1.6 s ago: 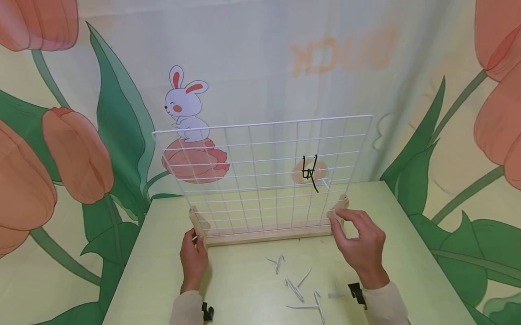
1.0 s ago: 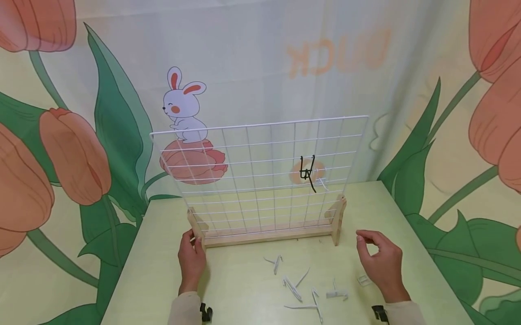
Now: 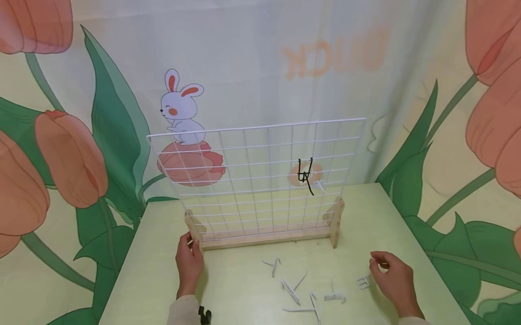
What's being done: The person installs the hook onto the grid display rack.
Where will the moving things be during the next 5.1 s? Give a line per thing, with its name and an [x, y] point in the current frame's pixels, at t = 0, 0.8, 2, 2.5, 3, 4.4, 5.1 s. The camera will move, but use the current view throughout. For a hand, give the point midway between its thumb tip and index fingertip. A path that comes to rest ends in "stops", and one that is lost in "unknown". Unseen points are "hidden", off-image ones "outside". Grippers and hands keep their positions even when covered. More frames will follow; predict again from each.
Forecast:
white wire hook: [363, 283] [363, 283] [362, 280] [359, 271] [354, 247] [330, 205] [303, 192]
right hand: [363, 250] [358, 263] [359, 265] [356, 255] [353, 238] [338, 202] [310, 191]

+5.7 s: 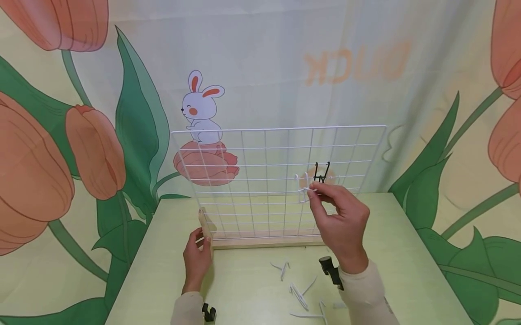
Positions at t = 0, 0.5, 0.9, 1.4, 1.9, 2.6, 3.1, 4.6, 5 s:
white wire hook: [303, 189] [292, 178] [285, 173] [281, 169] [280, 168] [280, 174] stops
right hand: [307, 189] [296, 178] [287, 173] [284, 167] [282, 166] [279, 174] [282, 180] [311, 227] [330, 241]

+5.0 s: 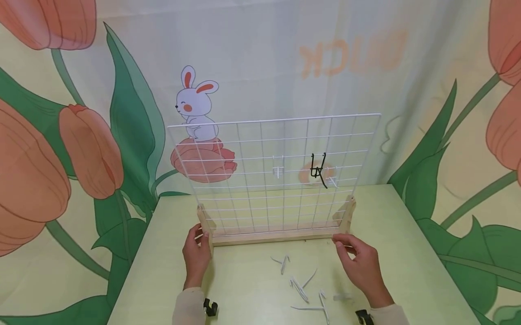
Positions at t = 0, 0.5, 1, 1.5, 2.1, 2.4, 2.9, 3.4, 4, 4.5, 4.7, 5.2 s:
white wire hook: [342, 296] [342, 296] [342, 296] [343, 296] [342, 298] [340, 301] [342, 299] [341, 300] [341, 299] [339, 295] [336, 288] [329, 262]
right hand: [328, 234] [339, 253] [341, 276] [340, 287] [339, 294] [337, 294] [342, 291] [339, 292] [338, 295] [337, 291] [334, 279] [326, 256]

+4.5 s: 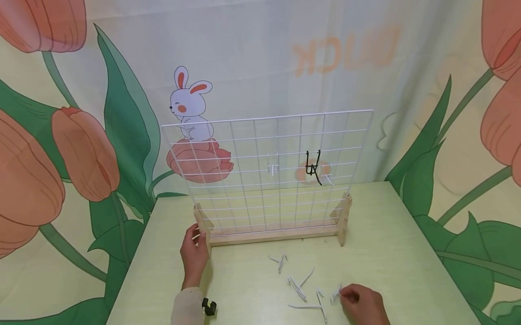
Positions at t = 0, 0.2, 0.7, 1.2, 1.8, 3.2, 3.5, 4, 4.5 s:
white wire hook: [336, 293] [333, 286] [326, 260] [321, 250] [318, 242] [304, 217] [298, 209] [294, 205] [291, 202]
right hand: [335, 289] [331, 278] [323, 254] [319, 245] [317, 237] [302, 210] [298, 205] [293, 200] [290, 198]

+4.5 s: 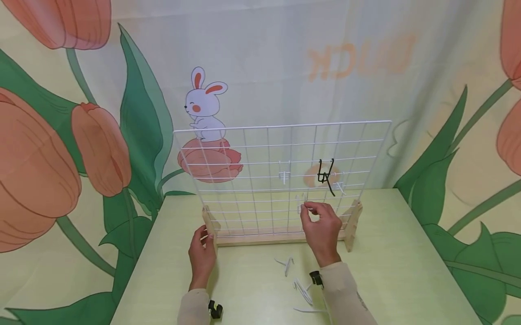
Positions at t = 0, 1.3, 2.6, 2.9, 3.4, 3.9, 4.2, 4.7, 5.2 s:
right hand: [300, 202] [298, 208] [307, 236] [306, 248] [305, 266] [303, 271] [302, 272] [302, 276] [304, 276]

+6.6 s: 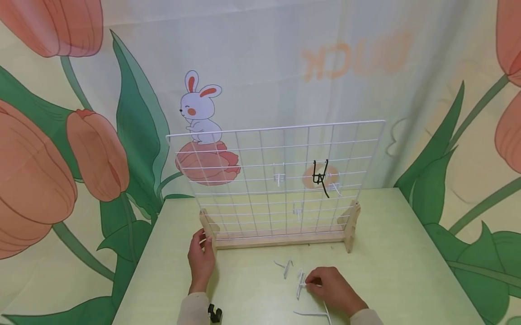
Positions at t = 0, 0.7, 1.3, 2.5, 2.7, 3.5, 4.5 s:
white wire hook: [301, 283] [302, 271] [299, 258] [284, 232] [280, 228] [265, 208] [258, 202]
right hand: [303, 275] [304, 262] [302, 251] [288, 229] [283, 225] [269, 208] [259, 202]

